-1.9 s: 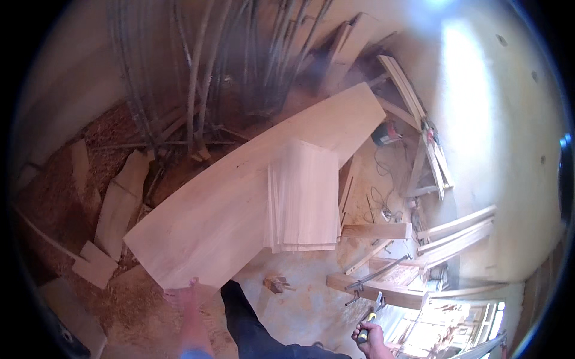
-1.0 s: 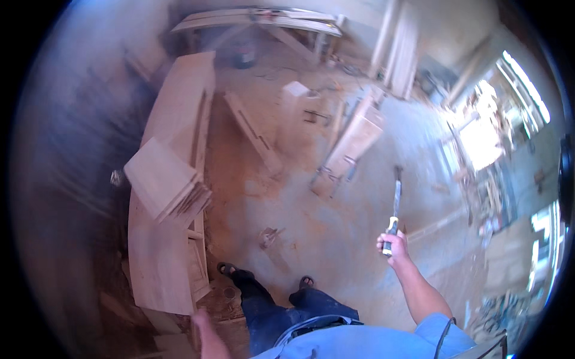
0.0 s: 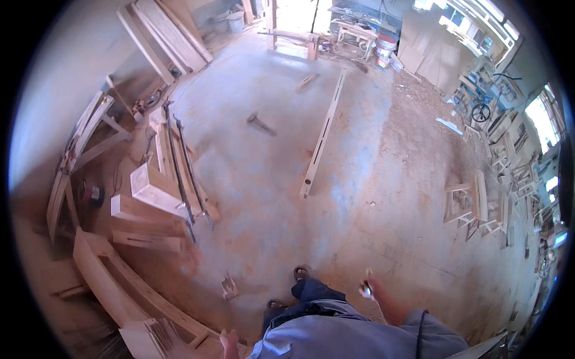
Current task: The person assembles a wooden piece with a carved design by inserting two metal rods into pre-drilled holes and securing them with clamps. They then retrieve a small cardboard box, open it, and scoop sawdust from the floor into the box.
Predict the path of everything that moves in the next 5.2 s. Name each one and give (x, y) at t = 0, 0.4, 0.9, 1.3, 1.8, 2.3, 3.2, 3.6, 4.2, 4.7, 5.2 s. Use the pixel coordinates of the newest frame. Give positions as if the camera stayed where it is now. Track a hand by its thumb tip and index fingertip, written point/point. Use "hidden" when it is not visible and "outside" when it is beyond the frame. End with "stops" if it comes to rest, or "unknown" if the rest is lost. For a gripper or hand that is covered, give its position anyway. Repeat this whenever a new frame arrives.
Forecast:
chisel with yellow and black handle: (367, 283) (273, 172) (349, 230) (295, 188) (271, 75) (261, 50) (250, 23) (247, 16) (244, 9) (247, 7) (255, 5)
left hand: (232, 330)/(231, 329) (230, 294)/(227, 293) (194, 207)/(191, 205) (186, 146)/(184, 145) (175, 135)/(173, 137) (173, 71)/(170, 74) (193, 35)/(193, 37) (212, 25)/(209, 27) (224, 36)/(223, 40) (205, 25)/(203, 28) (217, 19)/(216, 22)
right hand: (360, 279)/(361, 281) (270, 179)/(271, 180) (341, 221)/(342, 223) (290, 178)/(289, 180) (265, 80)/(266, 80) (242, 71)/(242, 74) (249, 23)/(249, 23) (257, 11)/(258, 12) (244, 10)/(244, 10) (248, 6)/(248, 7) (251, 13)/(251, 14)

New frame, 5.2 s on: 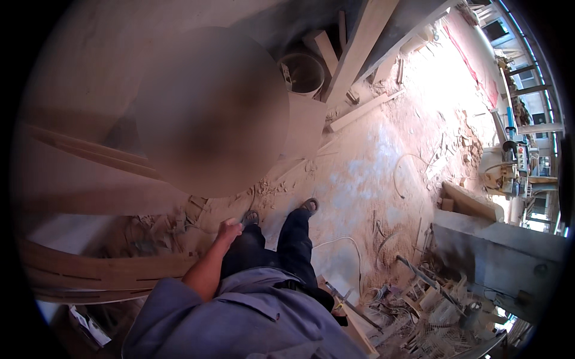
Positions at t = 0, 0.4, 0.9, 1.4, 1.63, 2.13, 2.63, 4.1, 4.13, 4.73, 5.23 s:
chisel with yellow and black handle: (363, 280) (387, 254) hidden hidden hidden (266, 213) (296, 225) (357, 285) (355, 285) (386, 241) (370, 222)
left hand: (239, 224)/(236, 219) (256, 216)/(254, 214) (267, 225)/(265, 223) (239, 281)/(235, 279) (262, 293)/(263, 292) (283, 304)/(288, 303) (249, 311)/(250, 309) (268, 167)/(266, 166) (272, 164)/(270, 163) (274, 212)/(274, 215) (270, 238)/(269, 239)
right hand: (329, 310)/(326, 310) (378, 259)/(377, 260) (347, 208)/(349, 211) (222, 201)/(226, 202) (226, 201)/(230, 202) (268, 218)/(271, 218) (300, 238)/(304, 232) (345, 289)/(342, 289) (344, 288)/(341, 289) (375, 251)/(378, 251) (365, 234)/(366, 236)

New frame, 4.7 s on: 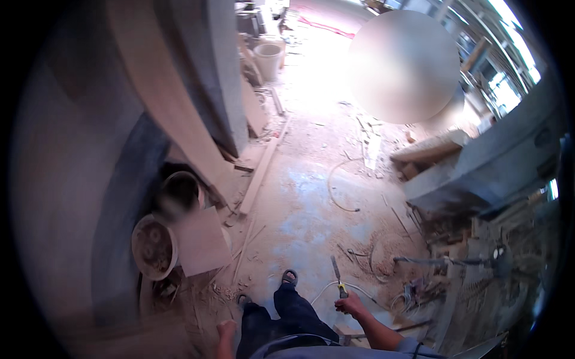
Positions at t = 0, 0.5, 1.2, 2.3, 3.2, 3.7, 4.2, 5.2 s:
chisel with yellow and black handle: (341, 286) (303, 289) outside outside outside outside outside outside
left hand: (232, 320)/(234, 321) (238, 342)/(241, 341) outside outside outside outside outside outside
right hand: (336, 303)/(340, 300) (307, 301)/(311, 302) outside outside outside outside outside outside

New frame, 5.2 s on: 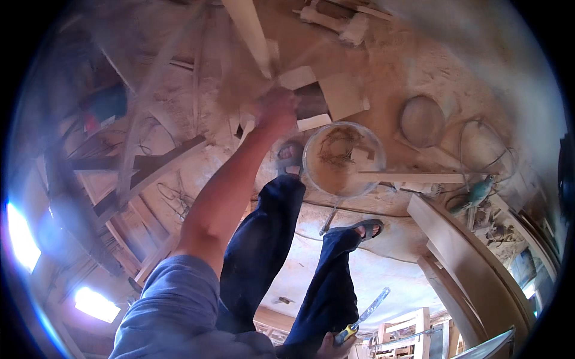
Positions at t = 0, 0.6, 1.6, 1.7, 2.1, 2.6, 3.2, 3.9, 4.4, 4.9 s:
chisel with yellow and black handle: (355, 326) (361, 322) (358, 297) (371, 270) (382, 280) (384, 291) (360, 315) (352, 308) (341, 304) (345, 292)
larger open cardboard box: (313, 99) (316, 97) (310, 117) (319, 139) (355, 224) (309, 249) (304, 279) (288, 274) (282, 271) (282, 254)
smaller open cardboard box: (243, 124) (257, 128) (252, 130) stops
left hand: (291, 104)/(290, 101) (245, 124)/(243, 115) (311, 159)/(306, 157) (314, 192)/(311, 191) (334, 298)/(340, 287) (301, 327)/(311, 304) (295, 305)/(320, 282) (280, 296)/(291, 282) (276, 298)/(286, 279) (225, 287)/(213, 246)
right hand: (330, 333)/(355, 329) (333, 331)/(359, 325) (333, 303)/(347, 297) (345, 282)/(358, 272) (368, 281)/(369, 273) (345, 304)/(362, 290) (317, 333)/(337, 320) (309, 326)/(325, 316) (303, 322)/(318, 312) (306, 309)/(322, 298)

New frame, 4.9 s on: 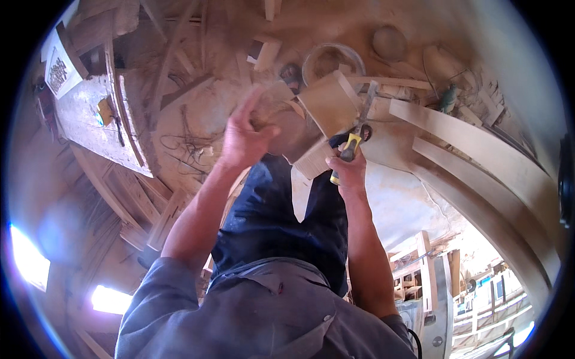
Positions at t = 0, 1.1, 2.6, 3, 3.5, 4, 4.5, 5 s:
chisel with yellow and black handle: (355, 137) (369, 148) (366, 144) (363, 148) (360, 156) (370, 160) (392, 189) (401, 243)
larger open cardboard box: (301, 127) (330, 136) (328, 132) (325, 136) (325, 140) (335, 137) (352, 152) (362, 201)
smaller open cardboard box: (262, 52) (262, 49) (274, 53) (262, 54) (303, 13) outside stops
left hand: (273, 125)/(263, 95) (260, 63)/(258, 64) (273, 62)/(263, 56) (255, 60)/(251, 62) (297, 27)/(293, 22) (302, 68)/(300, 65) (334, 129)/(332, 113) (347, 166)/(351, 149)
right hand: (330, 159)/(339, 148) (348, 164)/(359, 158) (345, 159)/(355, 153) (342, 163)/(352, 158) (339, 168)/(348, 163) (347, 169)/(357, 166) (360, 196)/(371, 191) (364, 248)/(380, 241)

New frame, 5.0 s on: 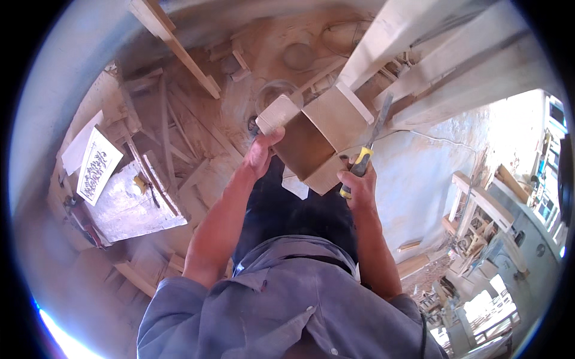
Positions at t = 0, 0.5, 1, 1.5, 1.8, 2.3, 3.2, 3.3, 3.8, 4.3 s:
chisel with yellow and black handle: (367, 150) (427, 207) (434, 247) (456, 235) (468, 238) (513, 198) (530, 163) (530, 162) (530, 158) (534, 152)
larger open cardboard box: (310, 142) (400, 193) (477, 190) (495, 156) (502, 156) (514, 179) (529, 154) (529, 154) (532, 154) (534, 148)
left hand: (280, 127)/(286, 122) (392, 182)/(382, 162) (482, 186)/(480, 168) (498, 149)/(491, 139) (504, 151)/(499, 141) (512, 176)/(511, 170) (532, 151)/(531, 146) (530, 151)/(528, 144) (534, 152)/(533, 147) (536, 145)/(535, 141)
right hand: (342, 173)/(352, 161) (406, 218)/(412, 213) (420, 250)/(423, 248) (446, 237)/(450, 237) (463, 234)/(464, 235) (512, 194)/(511, 194) (528, 164)/(530, 164) (529, 162)/(531, 162) (529, 157)/(530, 158) (533, 153)/(534, 154)

